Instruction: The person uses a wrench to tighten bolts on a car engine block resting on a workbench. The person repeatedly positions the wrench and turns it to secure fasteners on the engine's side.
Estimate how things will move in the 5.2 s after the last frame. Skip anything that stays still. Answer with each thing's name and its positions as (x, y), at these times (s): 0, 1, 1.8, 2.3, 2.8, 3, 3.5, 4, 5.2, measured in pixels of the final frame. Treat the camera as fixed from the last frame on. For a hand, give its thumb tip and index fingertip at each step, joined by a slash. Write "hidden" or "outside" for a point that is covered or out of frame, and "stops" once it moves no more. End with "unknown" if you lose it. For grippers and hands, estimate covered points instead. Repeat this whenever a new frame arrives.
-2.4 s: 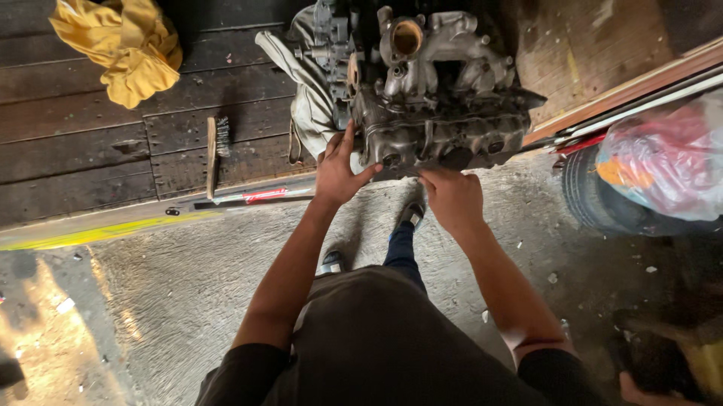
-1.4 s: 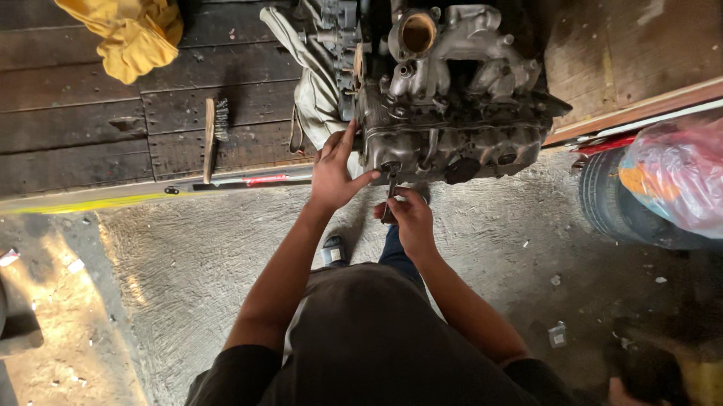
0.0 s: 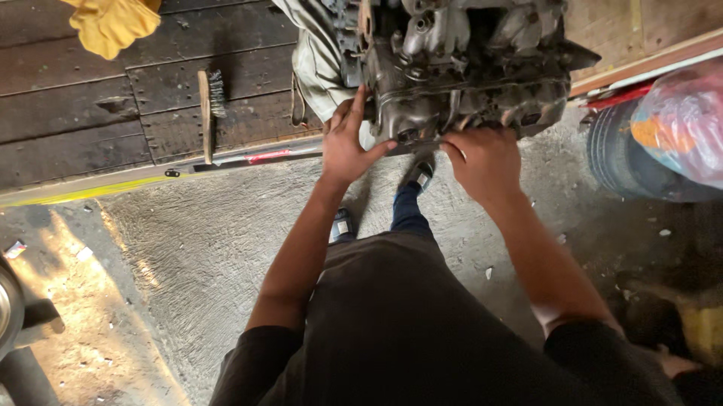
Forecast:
metal wrench: (435, 141) (406, 168) (408, 161) (436, 140) (430, 162) (414, 162) (403, 162) (404, 161) (436, 165)
right hand: (445, 146)/(447, 142) (409, 178)/(406, 172) (410, 168)/(409, 163) (450, 149)/(443, 139) (431, 170)/(426, 167) (415, 171)/(410, 167) (403, 169)/(398, 168) (404, 169)/(398, 168) (438, 175)/(435, 165)

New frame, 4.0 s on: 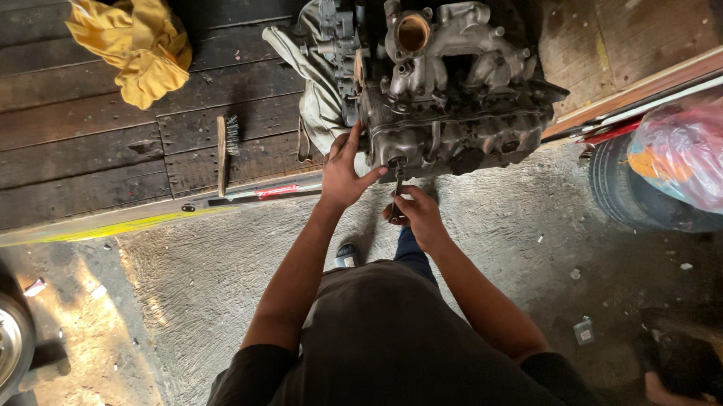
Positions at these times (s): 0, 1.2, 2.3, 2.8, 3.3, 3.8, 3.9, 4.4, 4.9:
metal wrench: (398, 189) (428, 193) (398, 189) (404, 188) (436, 164) (409, 185) (406, 183) (420, 179) (409, 160)
right hand: (398, 197)/(392, 196) (430, 202)/(427, 194) (398, 199)/(396, 195) (405, 194)/(406, 187) (445, 175)/(447, 165) (411, 191)/(413, 190) (409, 191)/(409, 189) (418, 185)/(422, 181) (429, 163)/(427, 159)

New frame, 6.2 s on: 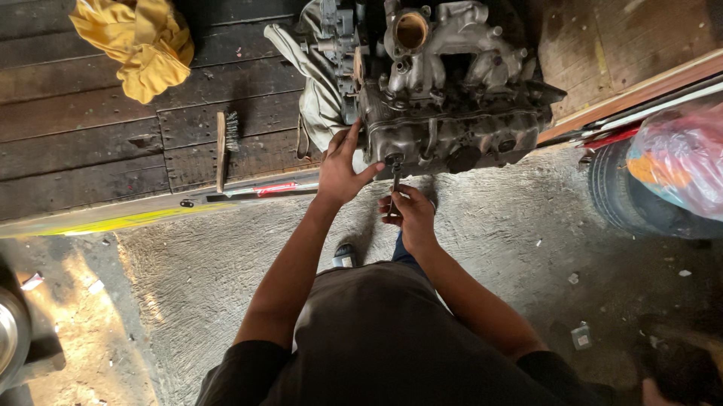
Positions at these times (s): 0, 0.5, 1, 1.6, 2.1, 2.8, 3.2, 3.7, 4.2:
metal wrench: (394, 189) (395, 184) (420, 171) (410, 192) (393, 194) (396, 190) (424, 178) (416, 193) (405, 194)
right hand: (397, 194)/(391, 191) (396, 192)/(392, 189) (424, 179)/(425, 170) (413, 199)/(408, 195) (395, 197)/(392, 193) (396, 195)/(393, 190) (430, 186)/(431, 179) (419, 201)/(420, 196) (407, 197)/(407, 193)

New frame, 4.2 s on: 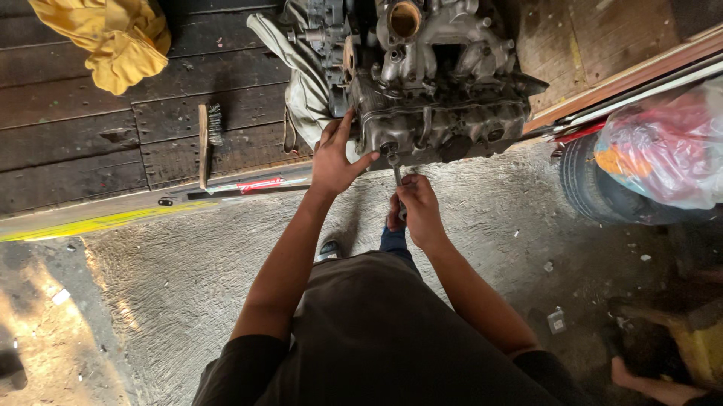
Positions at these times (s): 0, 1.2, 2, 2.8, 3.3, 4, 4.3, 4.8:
metal wrench: (399, 183) (416, 171) (404, 172) (407, 162) (402, 182) (399, 170) stops
right hand: (401, 186)/(400, 181) (419, 180)/(421, 174) (407, 181)/(409, 175) (422, 172)/(414, 166) (414, 186)/(402, 185) (408, 178)/(396, 179) stops

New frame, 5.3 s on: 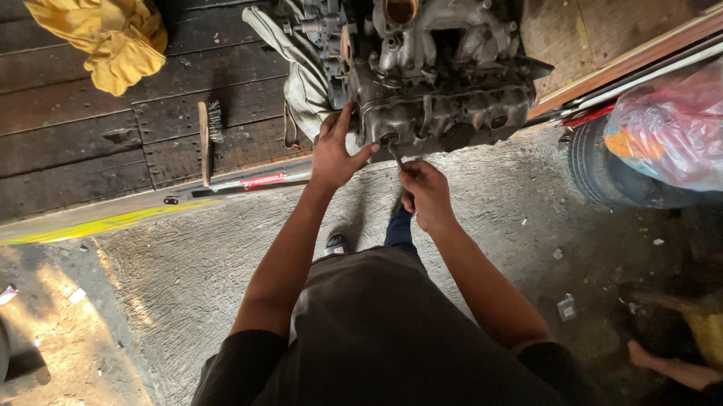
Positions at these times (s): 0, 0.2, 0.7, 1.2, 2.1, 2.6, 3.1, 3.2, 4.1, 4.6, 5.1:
metal wrench: (400, 165) (407, 160) (409, 163) (401, 165) (412, 159) (405, 166) (397, 168) (400, 167) (397, 168) (399, 168) (421, 144)
right hand: (402, 174)/(401, 171) (405, 168)/(406, 166) (412, 174)/(414, 168) (401, 178)/(406, 168) (416, 163)/(417, 158) (411, 173)/(409, 167) (400, 183)/(401, 171) (401, 180)/(403, 167) (400, 180)/(405, 167) (403, 178)/(408, 167) (419, 151)/(426, 131)

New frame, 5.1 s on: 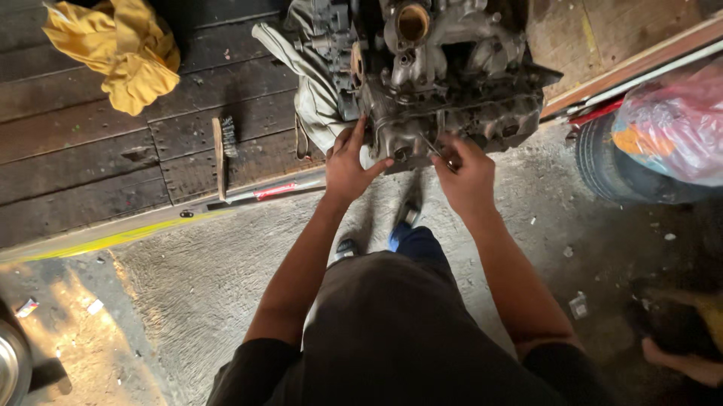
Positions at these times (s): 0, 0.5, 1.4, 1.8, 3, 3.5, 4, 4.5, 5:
metal wrench: (438, 155) (406, 172) (397, 169) (413, 162) (410, 172) (407, 168) (410, 173) (404, 172) (402, 171)
left hand: (392, 164)/(361, 115) (384, 162)/(356, 115) (381, 162)/(353, 117) (381, 162)/(355, 117) (378, 161)/(352, 118) (378, 161)/(352, 119) (377, 162)/(351, 120) stops
right hand: (437, 161)/(443, 142) (411, 179)/(407, 172) (400, 177)/(396, 171) (420, 167)/(417, 163) (416, 177)/(412, 168) (415, 175)/(410, 169) (420, 179)/(415, 171) (411, 181)/(407, 172) (412, 181)/(405, 175)

